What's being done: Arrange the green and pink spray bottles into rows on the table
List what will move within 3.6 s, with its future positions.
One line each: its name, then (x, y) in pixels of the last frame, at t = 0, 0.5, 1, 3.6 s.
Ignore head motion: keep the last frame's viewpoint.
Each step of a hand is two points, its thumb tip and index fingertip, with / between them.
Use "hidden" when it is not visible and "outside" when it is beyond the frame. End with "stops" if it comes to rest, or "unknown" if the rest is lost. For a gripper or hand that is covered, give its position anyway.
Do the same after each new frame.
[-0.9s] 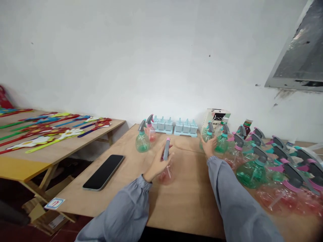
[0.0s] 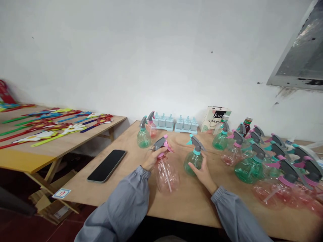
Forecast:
large pink spray bottle: (166, 171) (167, 171) (169, 169) (137, 146)
green spray bottle with teal collar: (195, 160) (195, 160) (195, 160) (163, 162)
small pink spray bottle: (232, 152) (232, 152) (232, 152) (230, 179)
left hand: (168, 147)/(169, 148) (170, 148)/(170, 150) (171, 145)/(170, 149) (167, 145)/(167, 141)
right hand: (189, 162)/(198, 152) (189, 162)/(198, 152) (189, 162)/(198, 152) (224, 179)/(232, 171)

